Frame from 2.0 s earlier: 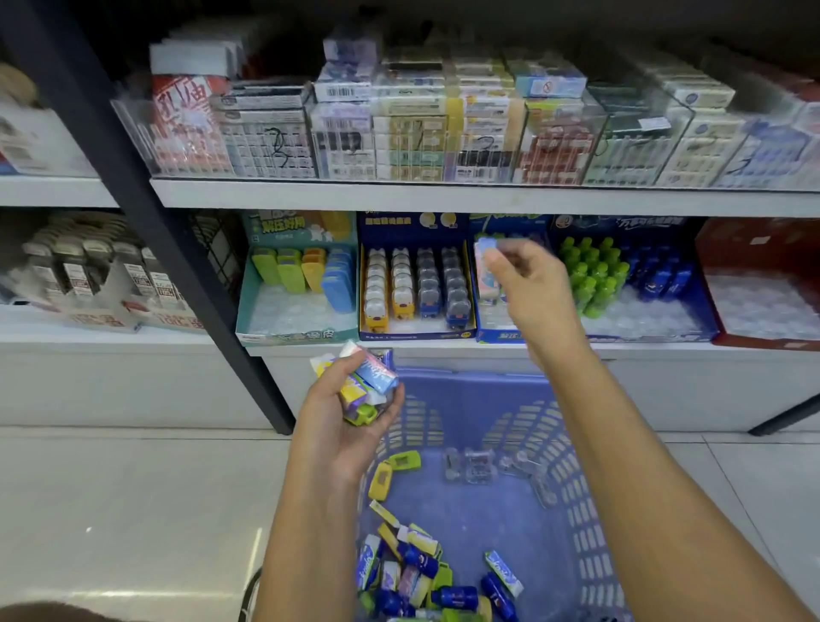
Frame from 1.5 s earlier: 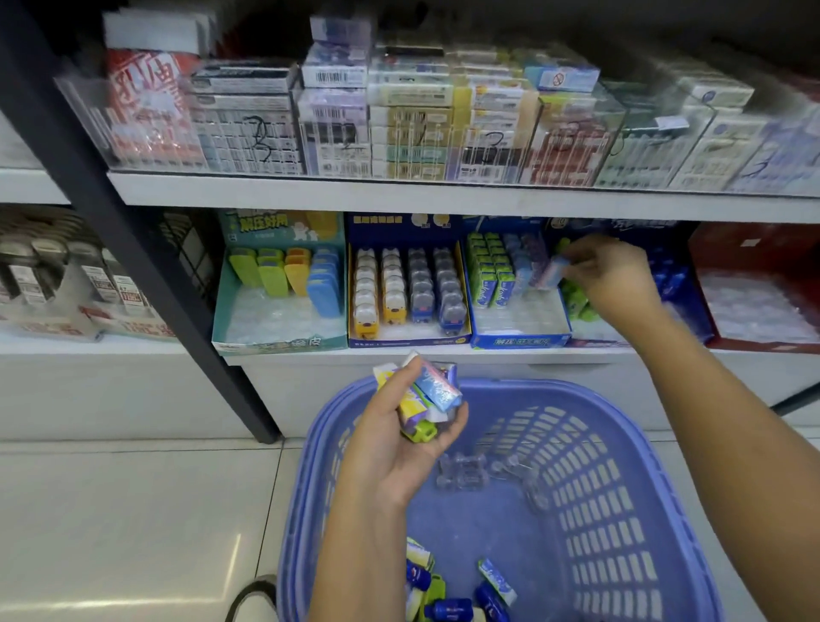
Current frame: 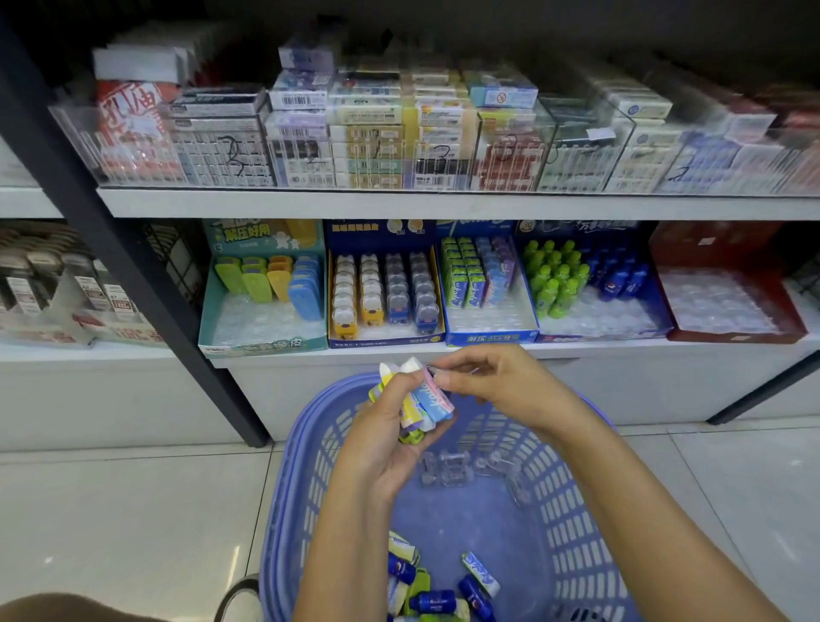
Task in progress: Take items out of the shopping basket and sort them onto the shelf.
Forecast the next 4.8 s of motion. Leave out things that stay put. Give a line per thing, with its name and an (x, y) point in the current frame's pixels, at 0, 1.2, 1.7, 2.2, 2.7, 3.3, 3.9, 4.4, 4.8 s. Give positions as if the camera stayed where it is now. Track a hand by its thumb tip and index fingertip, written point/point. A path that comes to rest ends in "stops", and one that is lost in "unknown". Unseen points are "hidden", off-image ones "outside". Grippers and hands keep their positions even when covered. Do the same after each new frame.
blue and pink wrapped eraser: (429, 395) (366, 381) (371, 374) (473, 320) (496, 291) stops
yellow and purple wrapped eraser: (402, 400) (344, 391) (351, 386) (409, 385) (434, 380) (437, 375) (510, 320) (517, 268) (510, 268)
green wrapped eraser: hidden hidden (340, 400) (386, 391) (399, 382) (414, 371) (421, 388) (440, 383) (442, 379)
lime green plastic eraser case: (410, 435) (352, 417) (353, 410) (407, 412) (429, 407) (408, 387) (412, 407) (429, 395) (433, 392)
left hand: (426, 374)/(435, 374) (337, 354)/(367, 365) (342, 350)/(368, 357) (404, 346)/(428, 363) (436, 358)/(448, 368) (432, 352)/(442, 365) (402, 349)/(431, 370) (421, 361)/(450, 367) (426, 356)/(450, 363)
right hand: (433, 377)/(427, 368) (396, 311)/(393, 300) (395, 313)/(394, 296) (478, 331)/(483, 329) (509, 289)/(507, 280) (453, 385)/(457, 356) (514, 330)/(511, 314) (522, 269)/(522, 260) (509, 274)/(513, 260)

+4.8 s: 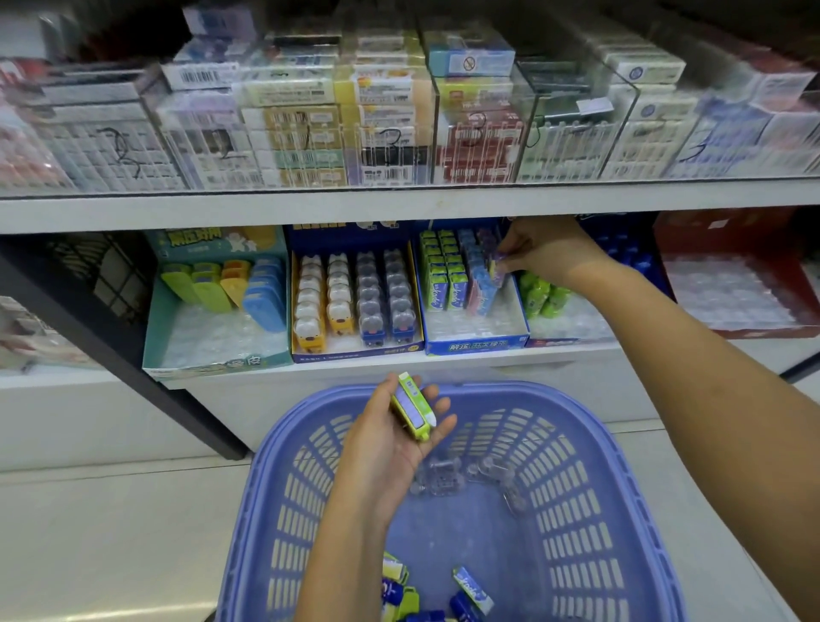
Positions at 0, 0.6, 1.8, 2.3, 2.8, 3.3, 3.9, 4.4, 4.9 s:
green wrapped eraser: (418, 399) (424, 391) (438, 294) (438, 298) stops
lime green plastic eraser case: (409, 413) (411, 408) (372, 399) (371, 395) (377, 407) (214, 280) (179, 290) stops
left hand: (400, 373)/(428, 378) (421, 389)/(433, 363) (387, 382)/(392, 376) (372, 386)/(381, 367) (365, 385)/(393, 388) (224, 334)/(233, 324) (232, 376)/(209, 334) stops
right hand: (495, 271)/(500, 255) (437, 346)/(455, 360) (428, 274)/(455, 294) (411, 277)/(451, 297) (394, 408)/(373, 381) (219, 288)/(226, 265) (166, 281)/(169, 262) (172, 286)/(183, 274) (182, 282)/(193, 278)

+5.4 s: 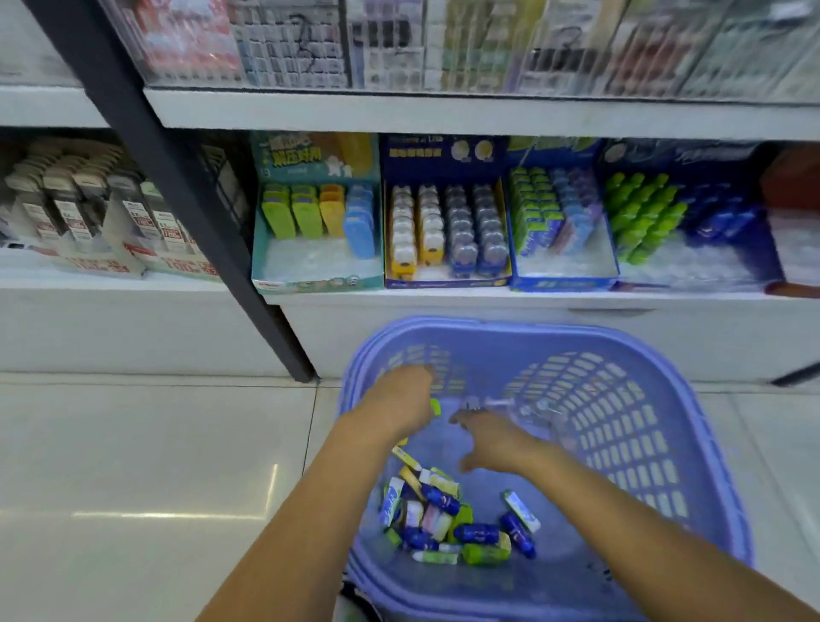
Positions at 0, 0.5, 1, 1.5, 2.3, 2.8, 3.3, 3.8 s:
yellow and purple wrapped eraser: (439, 482) (474, 446) (510, 408) (516, 367) (649, 241) (622, 225) (597, 224) (601, 228)
blue bottle-shaped eraser: (441, 499) (426, 493) (497, 422) (493, 383) (541, 345) (548, 336) (544, 332) (543, 331)
lime green plastic eraser case: hidden hidden (495, 440) (510, 407) (546, 323) (551, 314) (547, 312) (544, 309)
yellow plastic eraser case: (411, 481) (439, 457) (467, 431) (470, 374) (511, 341) (520, 332) stops
yellow and purple wrapped eraser: (406, 458) (433, 456) (461, 453) (472, 407) (519, 376) (528, 366) stops
left hand: (422, 399)/(432, 378) (411, 485)/(411, 453) (467, 434)/(464, 446) (485, 356)/(503, 357) (542, 333)/(538, 313) (549, 326)/(546, 307) (544, 323)/(541, 303) (542, 320)/(540, 299)
right hand: (459, 463)/(453, 417) (433, 514)/(438, 473) (482, 421)/(491, 421) (503, 351)/(485, 345) (633, 228)/(644, 227) (633, 226)/(623, 211) (602, 226)/(600, 209) (604, 220)/(609, 218)

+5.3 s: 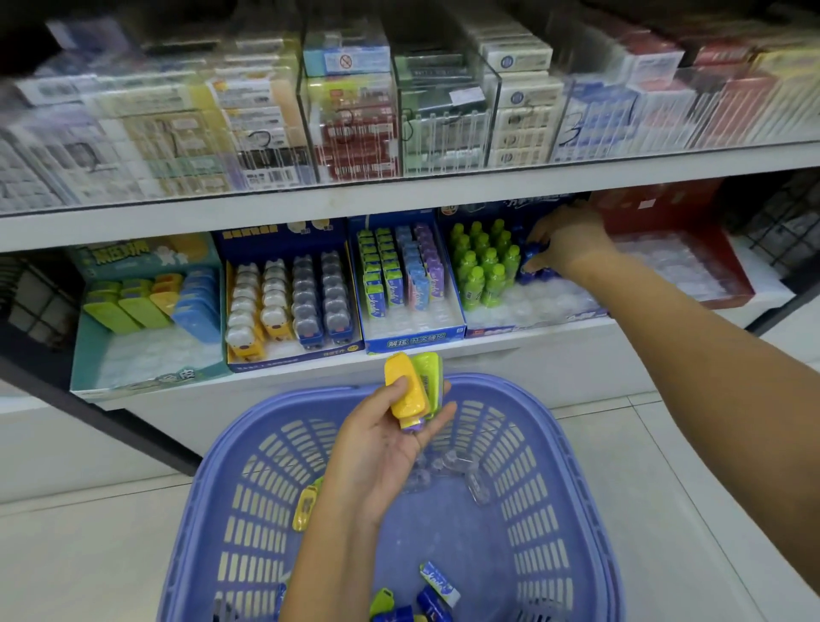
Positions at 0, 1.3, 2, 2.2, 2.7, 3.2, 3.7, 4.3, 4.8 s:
lime green plastic eraser case: (428, 380) (304, 313) (109, 320) (117, 327) (105, 327) stops
yellow plastic eraser case: (405, 386) (229, 388) (79, 446) (80, 441) (90, 422) (112, 376) (170, 309) (175, 314) (167, 318)
yellow and purple wrapped eraser: (413, 422) (236, 426) (98, 481) (94, 478) (105, 455) (70, 443) (84, 442) (96, 437) (116, 424)
left hand: (412, 381)/(433, 370) (230, 382)/(238, 374) (56, 448)/(88, 425) (55, 445)/(86, 424) (70, 432)/(93, 411) (66, 429)/(61, 405) (79, 432)/(79, 405) (89, 426)/(97, 400) (90, 418)/(118, 398)
right hand: (524, 268)/(532, 241) (303, 312)/(306, 297) (110, 311)/(109, 305) (112, 316)/(114, 302) (111, 320)/(108, 303) (115, 383)/(115, 371) (150, 316)/(148, 292) (153, 309)/(164, 291) (160, 382)/(119, 356)

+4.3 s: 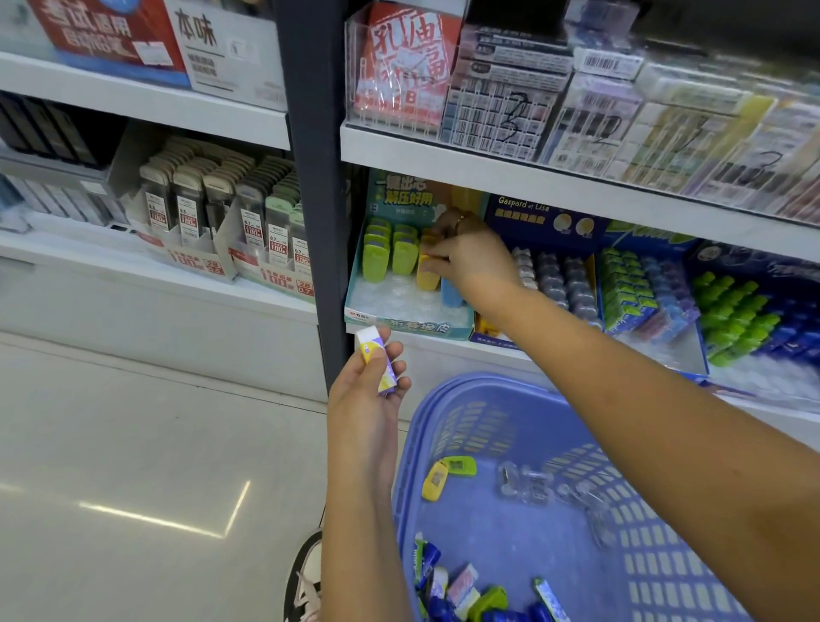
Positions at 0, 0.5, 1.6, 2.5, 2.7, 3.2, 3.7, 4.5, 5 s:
yellow and purple wrapped eraser: (377, 359) (404, 355) (697, 325) (687, 332) stops
blue bottle-shaped eraser: outside outside outside outside outside outside (614, 542) outside outside
green wrapped eraser: (550, 599) (550, 599) (550, 599) (550, 599) (535, 598) (533, 602) (607, 501) (704, 447) (713, 453)
blue bottle-shaped eraser: (508, 621) (508, 621) (508, 621) (508, 621) (506, 610) (502, 584) (563, 493) (645, 463) (656, 464)
lime green plastic eraser case: (488, 603) (488, 603) (488, 603) (488, 603) (502, 591) (539, 559) (582, 522) (672, 480) (682, 484)
left hand: (383, 348)/(393, 328) (399, 343)/(414, 333) (656, 406)/(656, 346) (519, 608)/(493, 563) outside/(493, 586) (505, 600)/(493, 597) (605, 507)/(598, 505) (693, 456)/(692, 457) (704, 458)/(692, 452)
right hand: (421, 260)/(425, 245) (445, 331)/(421, 296) (704, 316)/(701, 303) outside/(572, 573) outside/(546, 608) outside/(551, 620) (603, 526)/(604, 519) outside outside

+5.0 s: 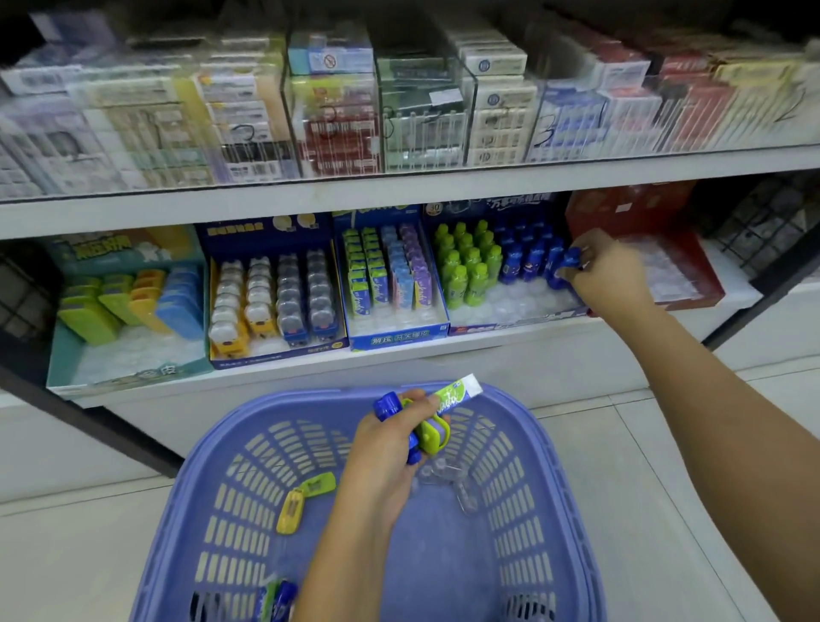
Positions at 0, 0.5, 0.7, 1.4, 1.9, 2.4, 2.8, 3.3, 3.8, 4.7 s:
green wrapped eraser: (455, 392) (458, 382) (445, 376) (379, 294) (380, 283) (385, 293) stops
blue bottle-shaped eraser: (397, 425) (403, 415) (393, 414) (259, 421) (276, 422) (280, 422) (306, 424) (392, 409) (545, 242) (542, 274)
lime green plastic eraser case: (432, 432) (438, 421) (431, 419) (296, 427) (297, 414) (308, 421) (326, 437) (388, 462) (404, 403) (404, 384)
left hand: (437, 402)/(428, 400) (442, 392)/(434, 390) (429, 387)/(421, 390) (288, 367)/(308, 398) (271, 372)/(304, 377) (322, 394)/(316, 373) (356, 429)/(348, 404) (414, 442)/(413, 416) (416, 399)/(420, 368) (418, 378)/(412, 348)
right hand: (565, 271)/(575, 253) (551, 272)/(574, 248) (463, 300)/(479, 303) (367, 327)/(362, 325) (378, 281)/(380, 261) (380, 296)/(381, 274) (341, 358)/(314, 333) (415, 392)/(394, 378) (538, 255)/(543, 216) (537, 280)/(547, 259)

